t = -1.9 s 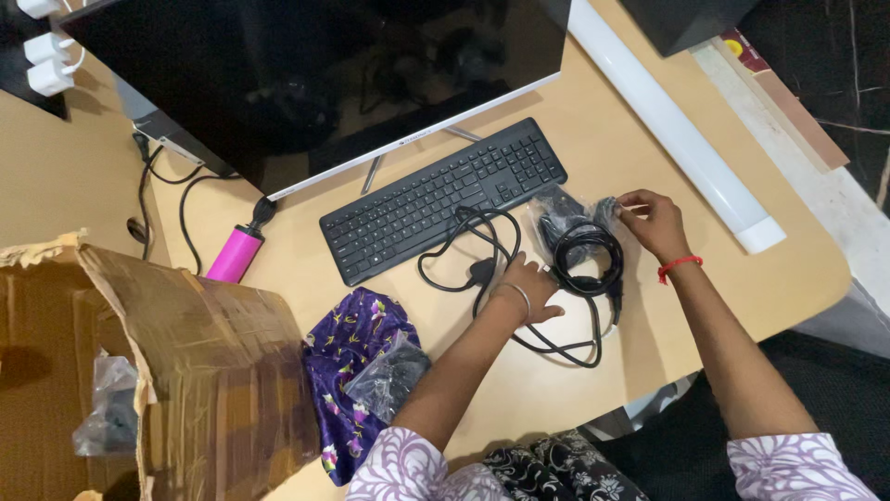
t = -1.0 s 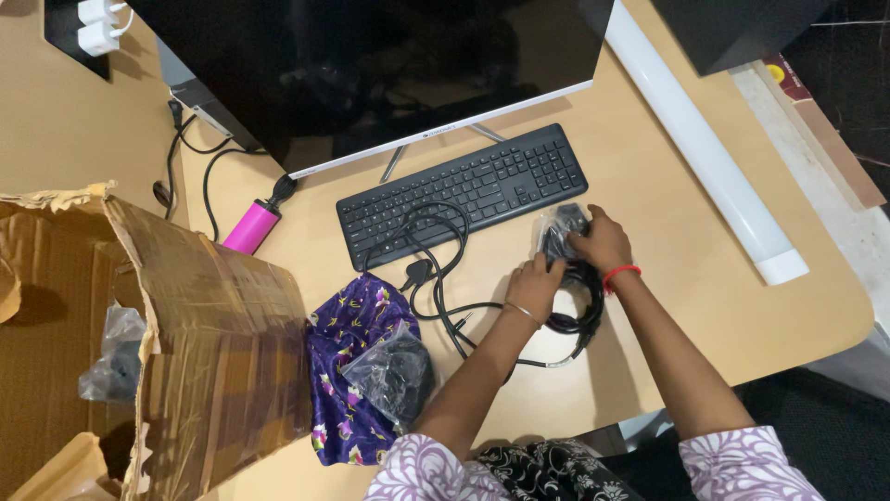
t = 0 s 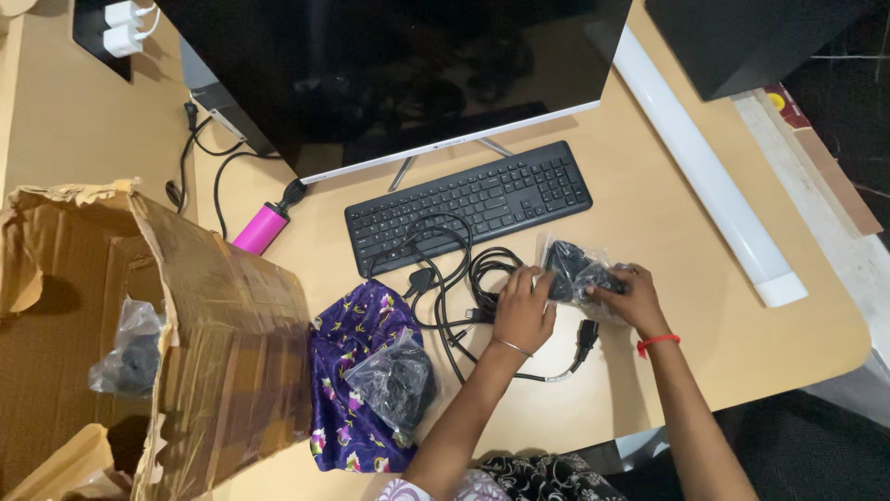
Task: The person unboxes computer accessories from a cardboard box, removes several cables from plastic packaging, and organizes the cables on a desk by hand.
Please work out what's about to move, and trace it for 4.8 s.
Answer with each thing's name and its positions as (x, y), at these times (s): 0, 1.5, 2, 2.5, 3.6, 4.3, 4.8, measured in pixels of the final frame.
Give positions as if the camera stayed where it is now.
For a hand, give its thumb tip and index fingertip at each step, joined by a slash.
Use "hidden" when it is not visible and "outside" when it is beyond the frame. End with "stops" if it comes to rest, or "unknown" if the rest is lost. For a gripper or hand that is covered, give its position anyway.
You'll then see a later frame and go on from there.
black accessory in clear zip bag: (567, 270) outside (493, 322) (559, 264) (120, 337) outside (25, 453)
left hand: (551, 304)/(550, 269) outside (484, 309)/(472, 259) (516, 309)/(508, 288) (295, 389)/(204, 329) outside (173, 494)/(151, 467)
right hand: (590, 292)/(605, 277) outside (453, 289)/(446, 256) (562, 289)/(573, 234) (279, 336)/(220, 233) (58, 438)/(41, 412) (227, 423)/(218, 388)

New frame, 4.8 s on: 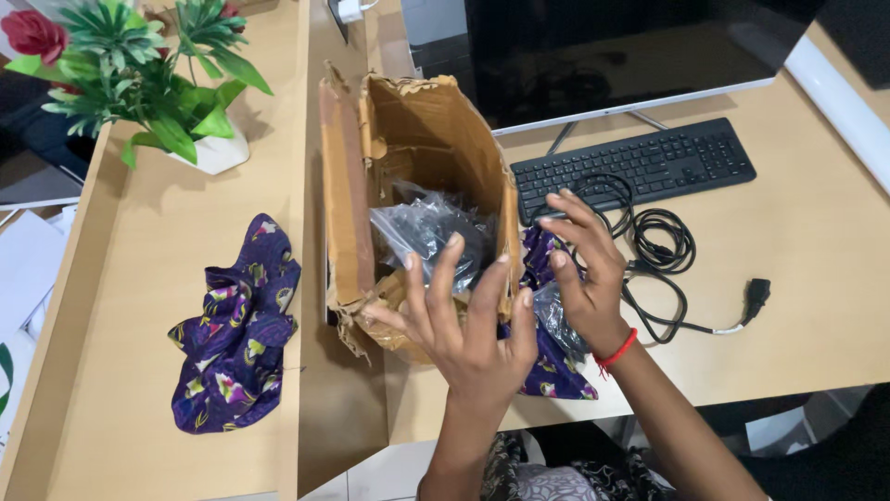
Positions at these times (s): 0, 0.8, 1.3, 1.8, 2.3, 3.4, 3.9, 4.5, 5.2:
torn brown cardboard box: (424, 209) (412, 224) (450, 221) (433, 208) (448, 214) (455, 203) (523, 162) outside outside
black accessory in clear zip bag: (434, 239) (434, 239) (456, 237) (440, 221) (465, 248) (451, 248) (490, 227) outside outside
left hand: (520, 290)/(507, 267) (355, 357)/(330, 328) (443, 301)/(398, 269) (357, 291)/(375, 256) (332, 271)/(374, 225) (458, 338)/(358, 296) (425, 287)/(340, 237) (773, 231)/(763, 106) outside
right hand: (550, 249)/(539, 225) (492, 196)/(465, 139) (522, 192)/(484, 144) (503, 208)/(482, 195) (503, 257)/(493, 216) (559, 155)/(529, 152) (664, 181)/(629, 163) outside outside

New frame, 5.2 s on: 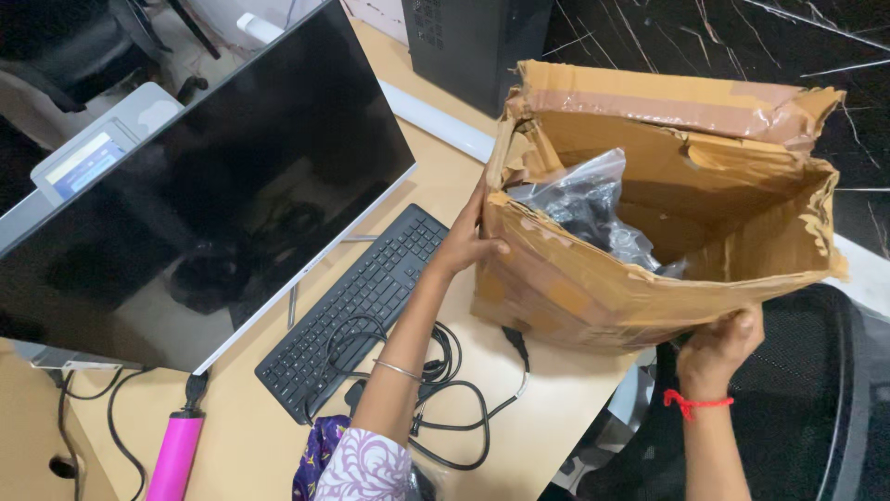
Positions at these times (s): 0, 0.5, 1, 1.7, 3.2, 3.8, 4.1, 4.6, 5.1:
torn brown cardboard box: (654, 216) (640, 185) (698, 97) (689, 47) (505, 266) stops
purple floral cloth: (324, 452) (324, 452) (324, 452) (324, 452) (324, 452) outside outside outside outside
black accessory in clear zip bag: (577, 202) (564, 181) (653, 67) (627, 22) hidden hidden hidden hidden hidden
black cable bundle in clear bag: (420, 486) (420, 486) (420, 486) (420, 486) (420, 486) (420, 486) (420, 486) (393, 456) (487, 358)
left hand: (511, 257)/(489, 172) (492, 228)/(482, 183) (554, 108)/(546, 57) (568, 35)/(553, 9) outside/(311, 487) outside outside outside (468, 364)/(434, 334)
right hand: (758, 324)/(736, 288) (649, 316)/(661, 281) (712, 232)/(743, 196) (659, 175)/(714, 135) (450, 429)/(453, 391) (411, 497)/(403, 467) outside/(380, 497) (402, 477)/(382, 447) (501, 394)/(508, 345)

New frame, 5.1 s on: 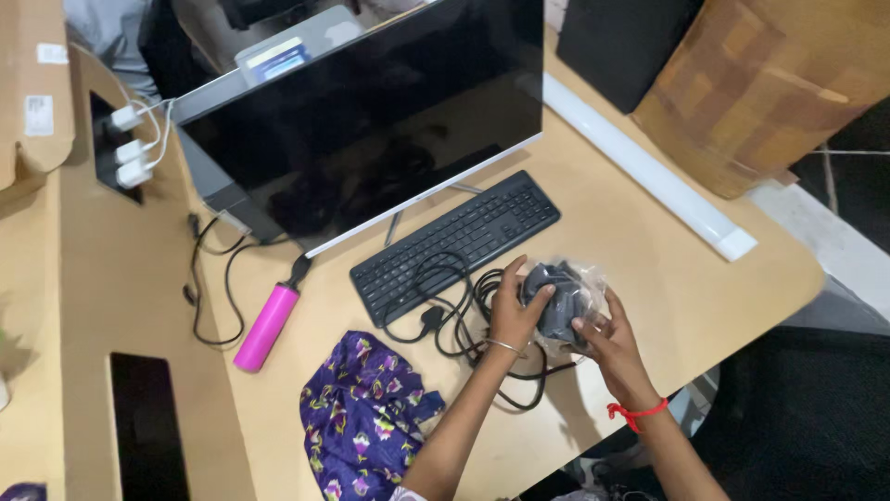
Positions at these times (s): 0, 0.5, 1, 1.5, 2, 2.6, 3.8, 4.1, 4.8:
long black power cord: (459, 327) (459, 327) (459, 327) (459, 327) (459, 327) (466, 329) (445, 326) (439, 316) (382, 369)
purple floral cloth: (364, 415) (364, 415) (364, 415) (367, 424) (464, 362) (520, 339) (484, 346) (475, 360) (477, 295)
black cable bundle in clear bag: (562, 302) outside hidden hidden hidden hidden hidden hidden hidden
left hand: (551, 290)/(525, 259) (776, 137)/(746, 97) (502, 236)/(474, 200) (383, 413)/(355, 384) (459, 360)/(468, 338) (436, 330)/(426, 310) (463, 335)/(432, 320) (434, 342)/(412, 326) (200, 491)/(219, 466)
right hand: (578, 321)/(593, 285) outside (749, 140)/(772, 101) (457, 368)/(446, 352) (476, 354)/(475, 320) (539, 315)/(524, 319) (491, 351)/(488, 319) (470, 370)/(463, 344) (499, 286)/(487, 265)

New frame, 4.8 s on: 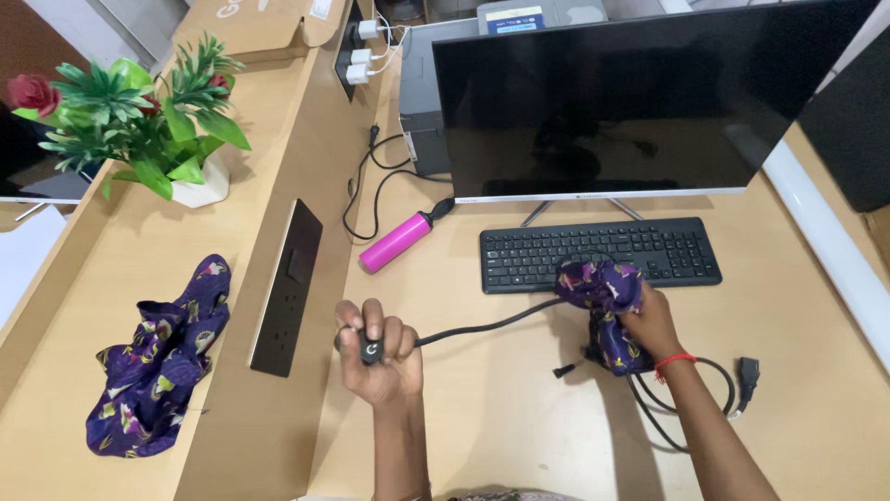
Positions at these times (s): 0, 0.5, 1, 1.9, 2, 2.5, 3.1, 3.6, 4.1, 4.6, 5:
long black power cord: (487, 326) (525, 328) (493, 325) (490, 316) (490, 316) (496, 313) (496, 305) (538, 335) (517, 335) (487, 326) (439, 322)
purple floral cloth: (605, 306) (564, 330) (553, 355) (657, 329) (636, 334) (581, 364) (662, 333) (598, 337) (581, 342) (595, 315) (665, 309)
left hand: (343, 332)/(358, 324) (528, 324)/(527, 301) (468, 297)/(476, 302) (378, 306)/(396, 296) (409, 309)/(438, 290) (540, 317)/(552, 328) (434, 282)/(460, 303) (548, 326)/(544, 321) (551, 319)/(561, 337) (506, 308)/(527, 332) (411, 305)/(432, 327)
right hand: (619, 313)/(617, 287) (567, 343)/(569, 300) (557, 364)/(553, 341) (666, 339)/(664, 316) (647, 338)/(641, 317) (573, 378)/(578, 355) (664, 341)/(678, 323) (590, 340)/(596, 330) (587, 355)/(584, 319) (605, 325)/(608, 298) (674, 301)/(679, 292)

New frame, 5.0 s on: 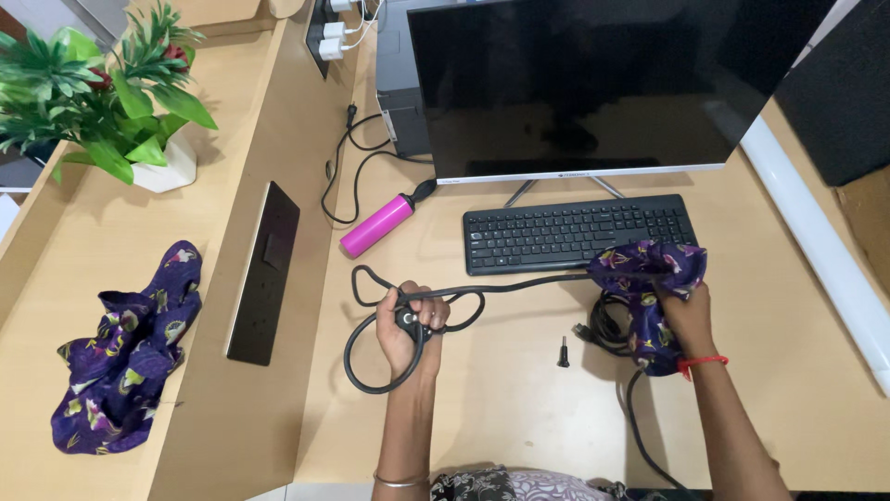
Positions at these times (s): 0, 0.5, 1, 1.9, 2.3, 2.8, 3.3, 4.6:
long black power cord: (424, 306) (508, 318) (466, 311) (417, 291) (502, 309) (478, 311) (476, 304) (521, 312)
purple floral cloth: (649, 289) (578, 327) (578, 309) (667, 284) (597, 322) (587, 349) (703, 345) (661, 368)
left hand: (395, 289)/(417, 311) (543, 312)/(551, 272) (466, 273)/(487, 287) (414, 265)/(426, 279) (523, 302)/(534, 305) (512, 288)/(520, 301) (498, 291)/(507, 296) (500, 276)/(493, 276)
right hand: (658, 282)/(663, 273) (570, 312)/(573, 298) (584, 320)/(575, 288) (676, 278)/(682, 265) (599, 336)/(596, 304) (590, 363)/(587, 338) (722, 340)/(727, 326) (658, 346)/(685, 312)

